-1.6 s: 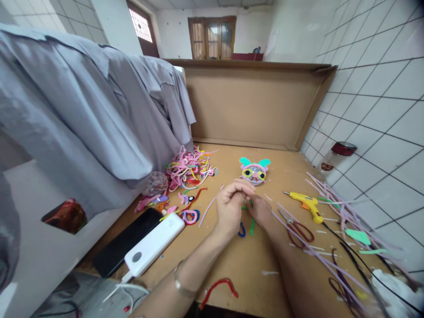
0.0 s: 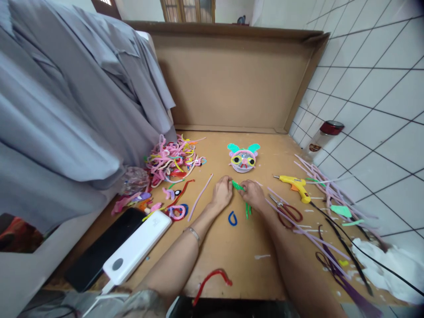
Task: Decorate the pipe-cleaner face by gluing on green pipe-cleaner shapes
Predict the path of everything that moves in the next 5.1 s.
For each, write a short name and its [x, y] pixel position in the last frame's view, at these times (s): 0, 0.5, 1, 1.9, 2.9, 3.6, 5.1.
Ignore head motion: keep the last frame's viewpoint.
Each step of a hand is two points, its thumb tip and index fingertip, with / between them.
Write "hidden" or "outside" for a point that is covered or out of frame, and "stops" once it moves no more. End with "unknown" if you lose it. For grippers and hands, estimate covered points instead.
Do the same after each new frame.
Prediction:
right hand: [240, 190]/[239, 190] [242, 182]/[240, 187] [241, 181]/[242, 191] [277, 205]/[278, 207] [298, 188]/[304, 187] [252, 180]/[247, 179] [241, 186]/[239, 189]

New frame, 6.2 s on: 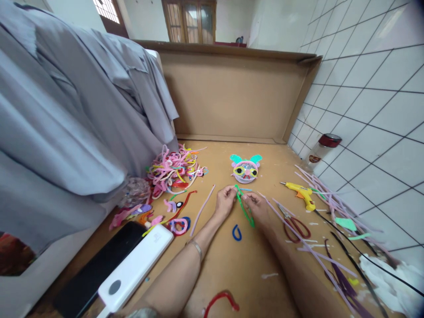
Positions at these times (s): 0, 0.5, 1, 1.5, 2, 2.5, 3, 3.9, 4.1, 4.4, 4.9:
long green pipe cleaner: [242, 202] [240, 200] [224, 206] [223, 205] [228, 204] [230, 197] [231, 198] [235, 201] [235, 204] [232, 202] [235, 200]
left hand: [238, 188]/[238, 194] [233, 186]/[233, 193] [223, 180]/[225, 195] [215, 178]/[216, 192] [223, 182]/[223, 181] [231, 181]/[231, 187] [232, 183]/[233, 191] [238, 192]/[239, 199] [237, 193]/[238, 199] [227, 186]/[230, 191] [235, 189]/[238, 195]
right hand: [243, 195]/[243, 201] [243, 195]/[245, 203] [253, 191]/[250, 193] [250, 197]/[247, 200] [250, 194]/[247, 195] [246, 196]/[243, 199] [245, 196]/[243, 200] [244, 196]/[243, 203] [242, 196]/[245, 205] [241, 197]/[243, 207] [241, 196]/[240, 204]

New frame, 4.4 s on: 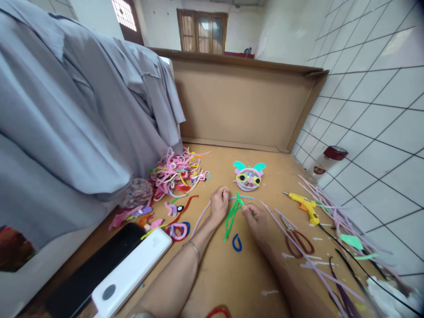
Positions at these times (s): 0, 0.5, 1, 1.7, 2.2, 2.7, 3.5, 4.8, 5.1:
long green pipe cleaner: [234, 210] [237, 208] [236, 210] [233, 218] [223, 209] [230, 210] [240, 214] [244, 208] [244, 209]
short green pipe cleaner: hidden hidden hidden [248, 195] [271, 213] stops
left hand: [229, 193]/[232, 199] [238, 197]/[239, 203] [236, 198]/[237, 204] [235, 203]/[233, 202] [220, 186]/[222, 188] [227, 187]/[229, 189] [238, 196]/[240, 195] [241, 197]/[243, 204] [241, 199]/[242, 205]
right hand: [243, 206]/[244, 216] [243, 204]/[242, 212] [243, 204]/[240, 211] [256, 206]/[250, 201] [251, 208]/[242, 200] [235, 210]/[233, 216] [245, 201]/[246, 209] [248, 200]/[249, 199] [246, 202]/[246, 194]

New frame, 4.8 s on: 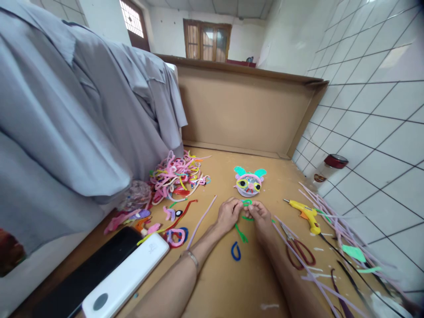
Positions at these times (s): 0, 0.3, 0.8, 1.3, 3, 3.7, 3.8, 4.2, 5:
long green pipe cleaner: [244, 215] [243, 215] [241, 217] [235, 213] [241, 205] [231, 212] [231, 212] [236, 211] [245, 206]
short green pipe cleaner: [273, 221] [273, 221] [273, 221] hidden hidden [252, 219] [248, 218] [250, 232] [245, 236]
left hand: [241, 204]/[242, 211] [241, 205]/[241, 212] [240, 202]/[242, 209] [232, 196]/[235, 198] unknown
right hand: [248, 206]/[249, 205] [246, 208]/[246, 200] [248, 208]/[244, 203] [250, 207]/[247, 203] [247, 209]/[245, 211] [254, 217]/[254, 217] [253, 217]/[252, 220] [246, 214]/[248, 225] [264, 200]/[261, 206]

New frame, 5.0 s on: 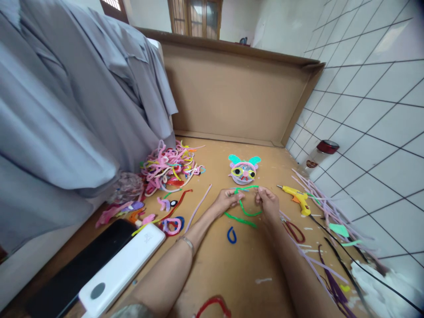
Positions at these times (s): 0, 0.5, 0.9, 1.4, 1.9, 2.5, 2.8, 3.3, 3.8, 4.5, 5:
long green pipe cleaner: [240, 193] [234, 185] [231, 178] [232, 177] [235, 172] [233, 172] [230, 173] [216, 180] [240, 169] [238, 171] [235, 177]
left hand: [244, 195]/[243, 198] [230, 181]/[229, 188] [219, 175]/[225, 183] [223, 180]/[221, 177] [225, 181]/[224, 184] [233, 184]/[231, 186] [232, 184]/[230, 185] [232, 183]/[230, 185] [245, 193]/[241, 194] [238, 188]/[235, 190] [238, 189]/[237, 191]
right hand: [259, 186]/[256, 192] [263, 186]/[260, 192] [256, 190]/[255, 195] [257, 189]/[255, 195] [258, 189]/[257, 195] [250, 194]/[247, 189] [240, 198]/[242, 205] [246, 193]/[248, 199] [245, 194]/[247, 201] [241, 199]/[239, 204] [245, 198]/[240, 203]

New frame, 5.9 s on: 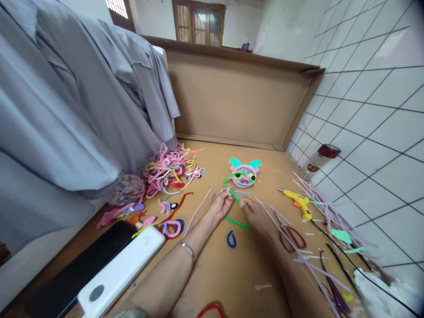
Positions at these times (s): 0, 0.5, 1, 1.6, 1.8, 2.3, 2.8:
long green pipe cleaner: [229, 181] [227, 181] [226, 181] [227, 179] [230, 181] [244, 203] [238, 178]
left hand: [231, 187]/[228, 188] [231, 186]/[231, 186] [238, 193]/[234, 192] [239, 193]/[236, 195] [242, 198]/[238, 199] [244, 229]/[245, 228] [238, 193]/[235, 194]

